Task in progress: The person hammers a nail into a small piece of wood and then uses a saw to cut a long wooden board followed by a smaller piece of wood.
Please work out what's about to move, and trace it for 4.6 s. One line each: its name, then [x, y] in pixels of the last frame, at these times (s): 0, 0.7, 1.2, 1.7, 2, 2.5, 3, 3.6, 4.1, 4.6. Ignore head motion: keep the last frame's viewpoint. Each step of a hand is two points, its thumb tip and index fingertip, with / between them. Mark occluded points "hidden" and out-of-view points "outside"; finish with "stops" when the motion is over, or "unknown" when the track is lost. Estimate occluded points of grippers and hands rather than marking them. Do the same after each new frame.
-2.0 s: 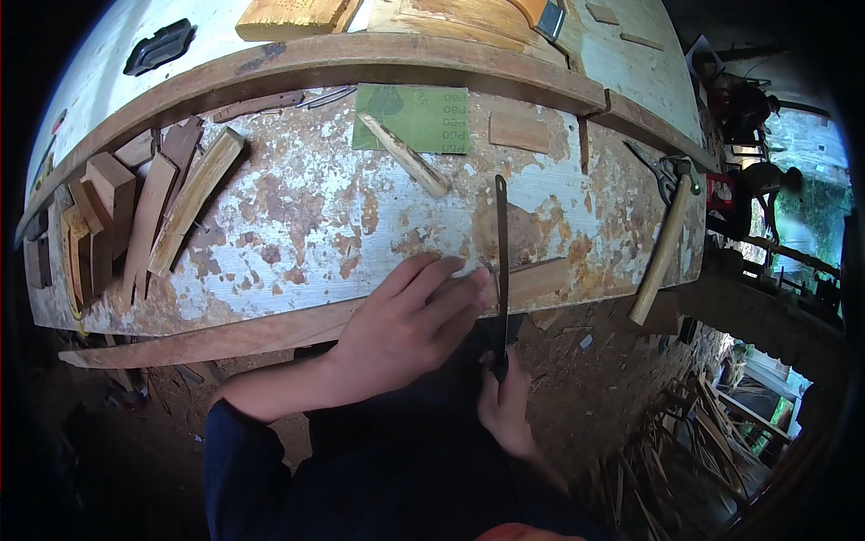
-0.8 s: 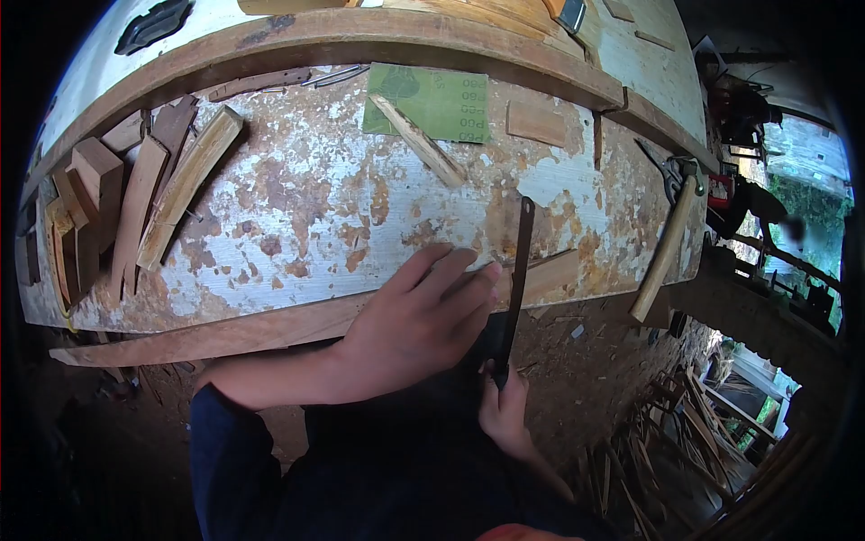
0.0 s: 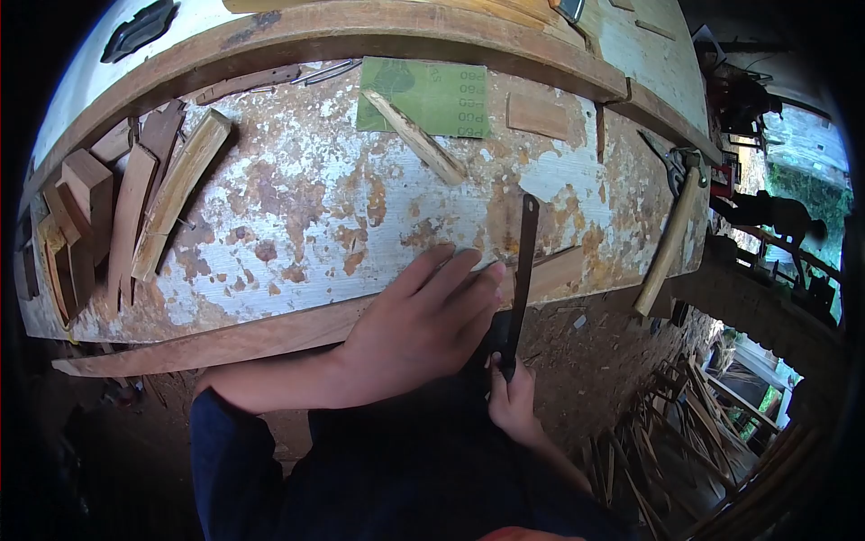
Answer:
hand saw with narrow dark blade: [522, 287] [517, 309] [521, 295] [523, 284] [524, 280] [522, 274] [609, 238] [542, 224] [548, 214] [557, 224]
long thin wooden board: [314, 329] [313, 328] [314, 327] [318, 326] [314, 327] [303, 330] [303, 335] [351, 341] [411, 324] [415, 319]
left hand: [462, 321]/[483, 295] [461, 324]/[483, 298] [464, 320]/[482, 296] [465, 324]/[483, 298] [465, 326]/[482, 299] [465, 322]/[485, 298] [477, 321]/[498, 299] [487, 313]/[510, 296] [492, 268]/[525, 223] [489, 265]/[520, 201]
right hand: [491, 361]/[488, 361] [489, 364]/[488, 357] [490, 366]/[489, 356] [491, 357]/[492, 347] [494, 361]/[493, 354] [497, 345]/[490, 350] [541, 323]/[521, 291] [526, 335]/[514, 313] [521, 331]/[506, 314] [536, 333]/[507, 326]

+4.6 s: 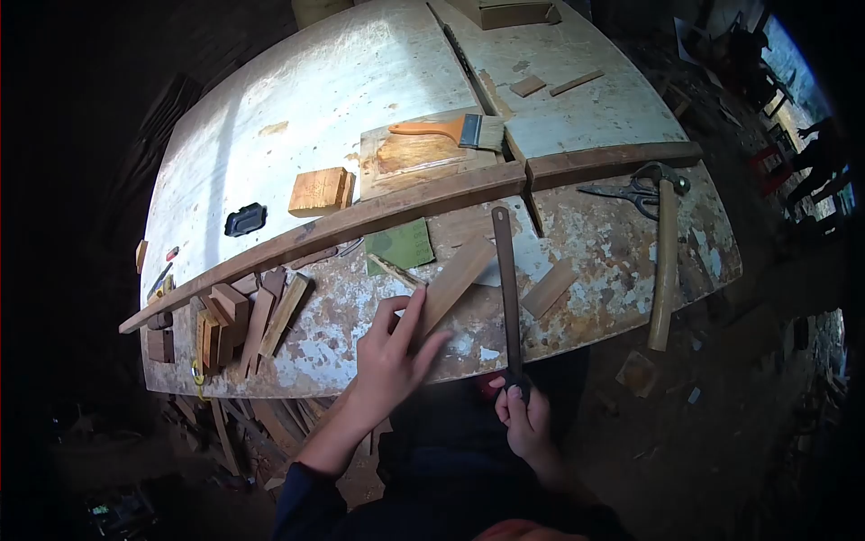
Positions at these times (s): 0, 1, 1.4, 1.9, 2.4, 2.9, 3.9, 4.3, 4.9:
hand saw with narrow dark blade: [510, 298] [526, 301] [533, 301] [538, 304] [534, 303] [527, 301] [563, 362] [551, 357] [548, 371]
long thin wooden board: [381, 358] [362, 376] [350, 376] [356, 386] [352, 366] [351, 343] [387, 384] [390, 381] [381, 382]
left hand: [437, 332]/[423, 288] [474, 359]/[483, 314] [478, 364]/[495, 325] [488, 373]/[506, 336] [471, 352]/[501, 319] [465, 319]/[490, 285] [504, 382]/[517, 355] [503, 380]/[514, 355] [504, 378]/[508, 359]
right hand: [514, 385]/[493, 384] [529, 389]/[509, 389] [527, 391]/[508, 389] [532, 392]/[513, 390] [527, 392]/[508, 390] [522, 391]/[504, 389] [541, 427]/[538, 413] [533, 418]/[534, 403] [535, 415]/[537, 404]

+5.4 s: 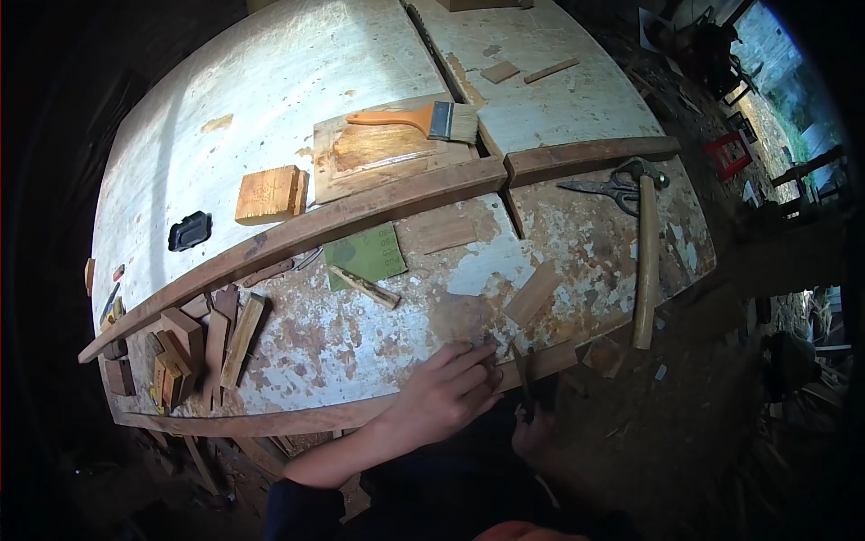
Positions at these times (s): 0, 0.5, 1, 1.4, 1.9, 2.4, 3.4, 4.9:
hand saw with narrow dark blade: [523, 377] [525, 377] [526, 364] [525, 379] [529, 375] [529, 360] [500, 379] [500, 360]
right hand: [515, 414]/[520, 403] [516, 410]/[518, 403] [514, 404]/[518, 395] [513, 403]/[515, 401] [511, 405]/[513, 400] [509, 405]/[510, 398] [512, 411]/[516, 406] [505, 399]/[512, 386]

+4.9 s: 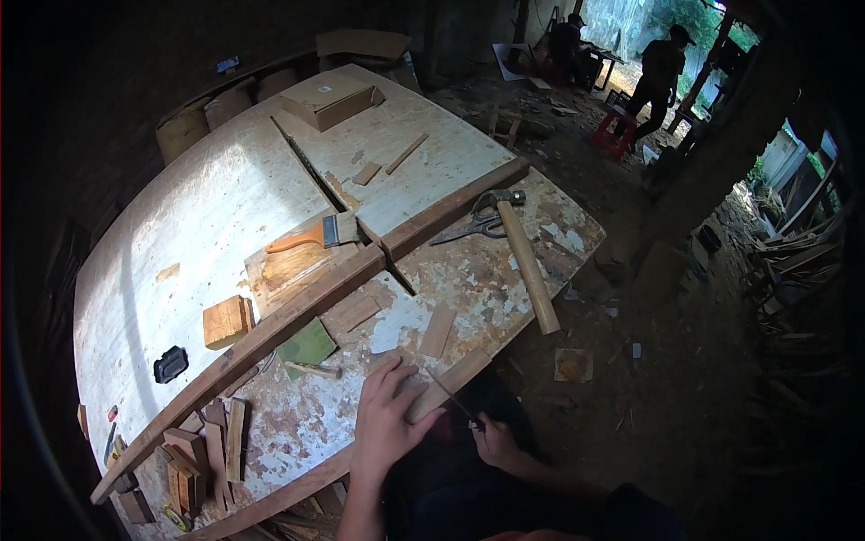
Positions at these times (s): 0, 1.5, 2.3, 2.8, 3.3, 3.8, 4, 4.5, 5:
hand saw with narrow dark blade: [453, 399] [483, 389] [501, 402] [496, 386] [489, 398] [495, 406] [493, 393] [495, 390] [500, 399]
long thin wooden board: [341, 464] [371, 442] stops
left hand: [438, 412]/[424, 388] [460, 397]/[451, 373] [457, 390]/[450, 371] [457, 394]/[451, 376] [457, 391]/[450, 372] [457, 393]/[451, 374] [456, 391]/[449, 371] [457, 395]/[451, 377] [456, 388]/[449, 368]
right hand: [471, 428]/[473, 416] [494, 423]/[494, 416] [499, 431]/[504, 418] [497, 427]/[500, 424] [495, 424]/[499, 419] [501, 430]/[505, 422] [499, 423]/[503, 417] stops

